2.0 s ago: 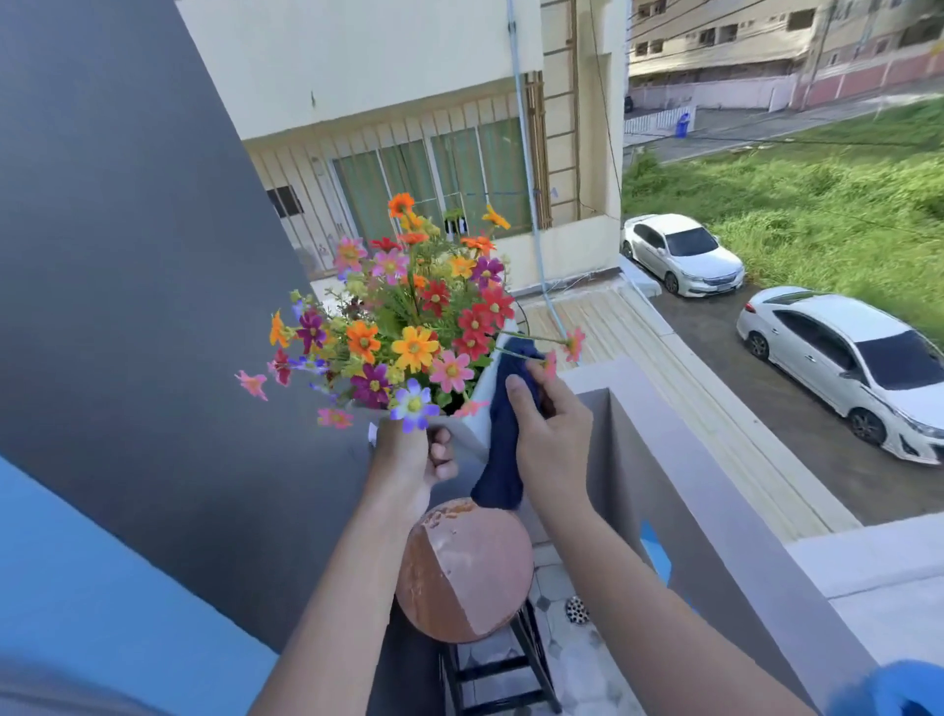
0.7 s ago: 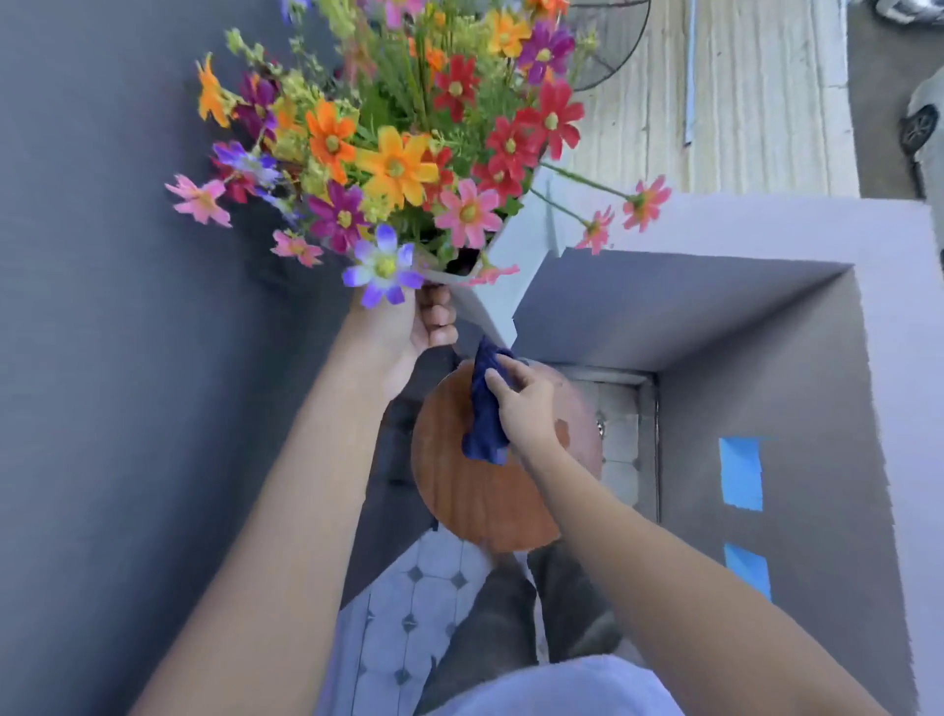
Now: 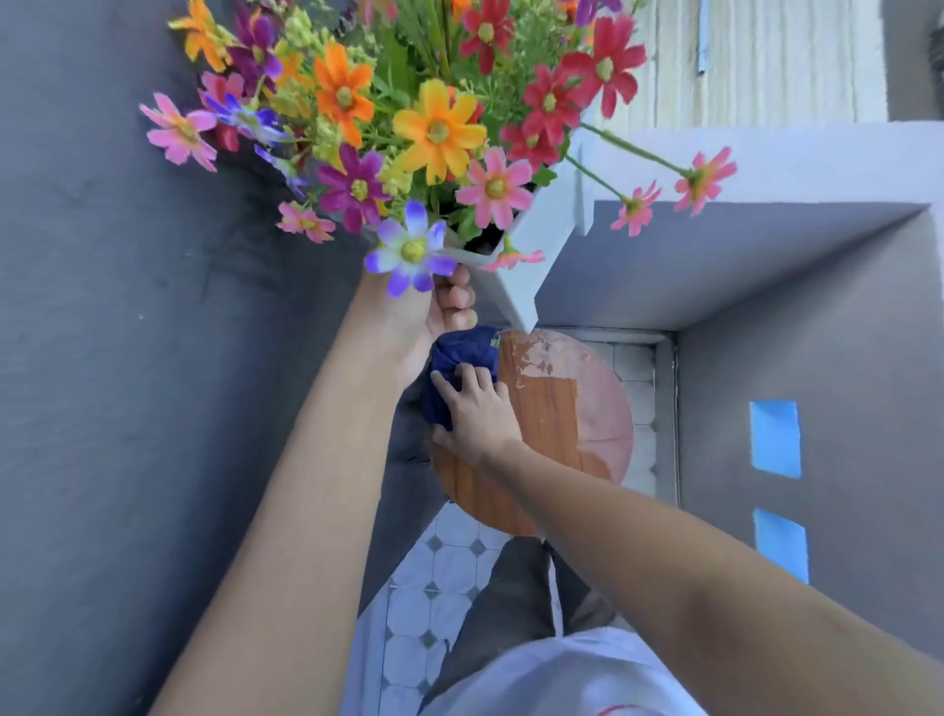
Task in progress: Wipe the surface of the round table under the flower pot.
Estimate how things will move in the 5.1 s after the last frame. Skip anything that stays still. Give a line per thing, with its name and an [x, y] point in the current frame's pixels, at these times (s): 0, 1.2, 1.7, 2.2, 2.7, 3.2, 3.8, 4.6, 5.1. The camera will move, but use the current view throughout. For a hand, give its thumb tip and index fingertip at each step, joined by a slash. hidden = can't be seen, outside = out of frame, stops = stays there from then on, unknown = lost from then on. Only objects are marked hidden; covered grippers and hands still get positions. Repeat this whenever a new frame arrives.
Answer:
white flower pot with colorful flowers: [435, 148] [486, 212] [487, 225] [514, 244] [509, 249] [506, 253] [511, 259] [501, 257] [482, 249]
dark blue rag: [460, 369] [524, 355] [506, 430] [610, 425] [482, 443] [623, 460] [528, 447] [480, 466] [555, 357]
left hand: [433, 248]/[451, 261] [462, 262]/[480, 286] [471, 268]/[485, 292] [491, 273]/[514, 299] [481, 278]/[500, 305] [482, 277]/[501, 303] [490, 287]/[507, 307] [481, 283]/[498, 302] [470, 269]/[483, 293]
right hand: [438, 429]/[444, 375] [482, 389]/[502, 369] [484, 482]/[497, 436] [593, 454]/[598, 426] [457, 500]/[455, 464] [605, 487]/[612, 461] [496, 507]/[503, 456] [497, 493]/[492, 454] [560, 381]/[576, 355]

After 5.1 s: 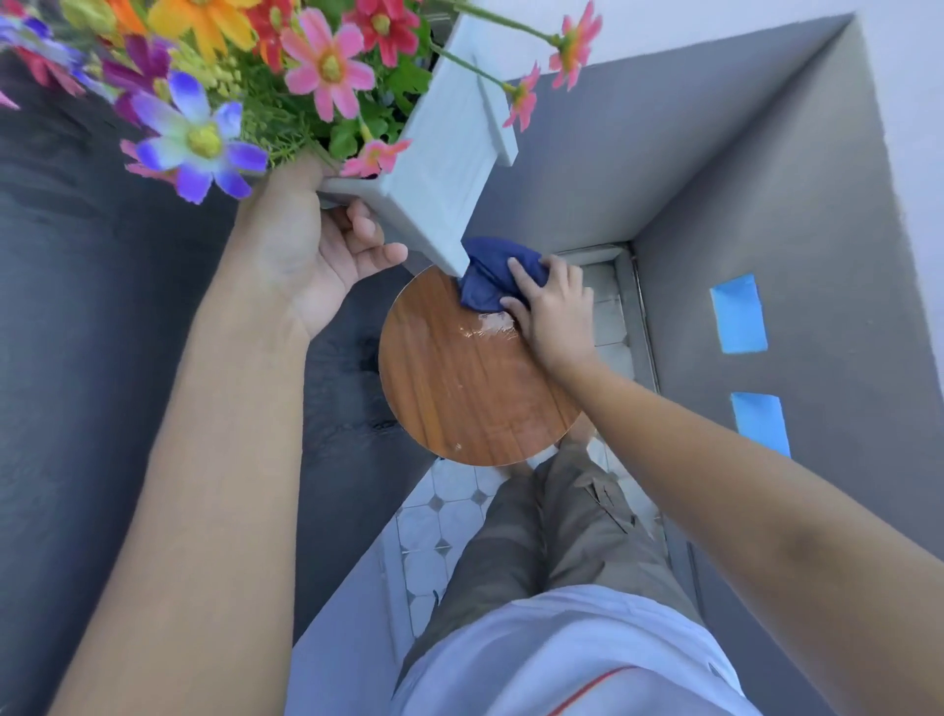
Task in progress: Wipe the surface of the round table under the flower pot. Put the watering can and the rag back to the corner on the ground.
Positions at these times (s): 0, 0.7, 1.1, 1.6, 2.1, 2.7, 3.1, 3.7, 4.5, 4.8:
white flower pot with colorful flowers: [317, 89] [401, 157] [423, 269] [498, 423] [520, 413] [555, 420] stops
dark blue rag: [499, 275] [466, 421] [545, 384] [665, 518] [828, 640] outside hidden hidden outside [840, 488]
blue watering can: hidden outside outside outside outside outside outside outside [737, 436] [645, 393]
left hand: [349, 159]/[365, 179] [419, 230]/[441, 239] [427, 330]/[451, 357] [522, 463]/[521, 465] [539, 461]/[546, 453] outside outside outside [846, 475]/[844, 512] [687, 394]/[691, 417]
right hand: [509, 298]/[521, 267] [493, 436]/[480, 402] [565, 417]/[567, 380] [678, 500]/[685, 528] [850, 661]/[784, 592] outside unknown

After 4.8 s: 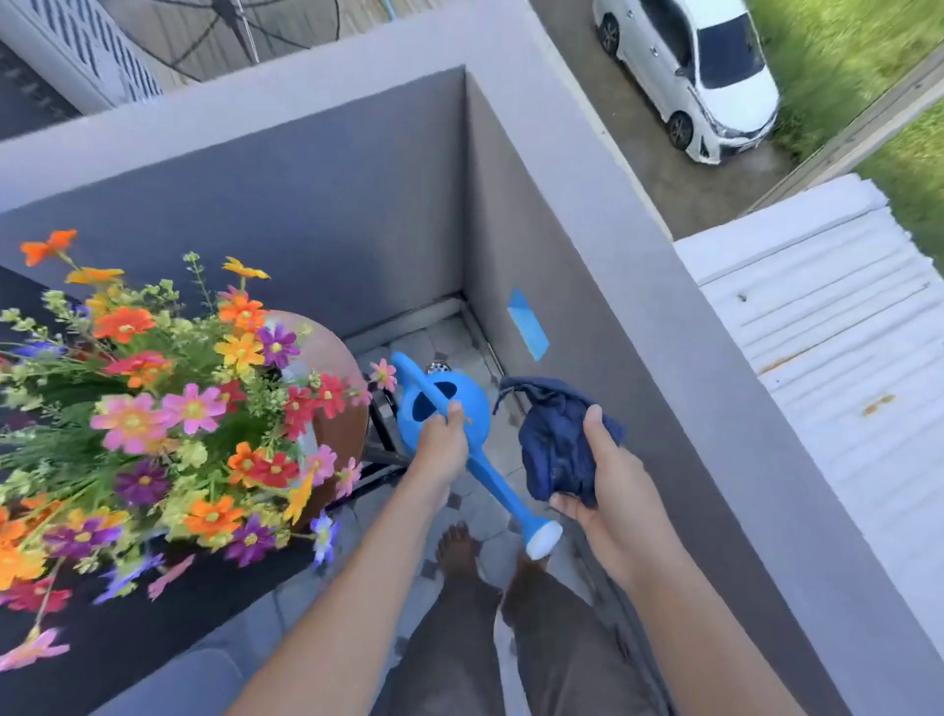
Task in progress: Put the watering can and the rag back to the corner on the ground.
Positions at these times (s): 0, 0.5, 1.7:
dark blue rag: [561, 438] [490, 394] [435, 359]
blue watering can: [444, 413] [424, 387] [434, 369]
left hand: [448, 397]/[469, 420] [434, 377]/[436, 388] [417, 341]/[427, 344]
right hand: [589, 407]/[553, 424] [498, 374]/[485, 389] [441, 354]/[439, 357]

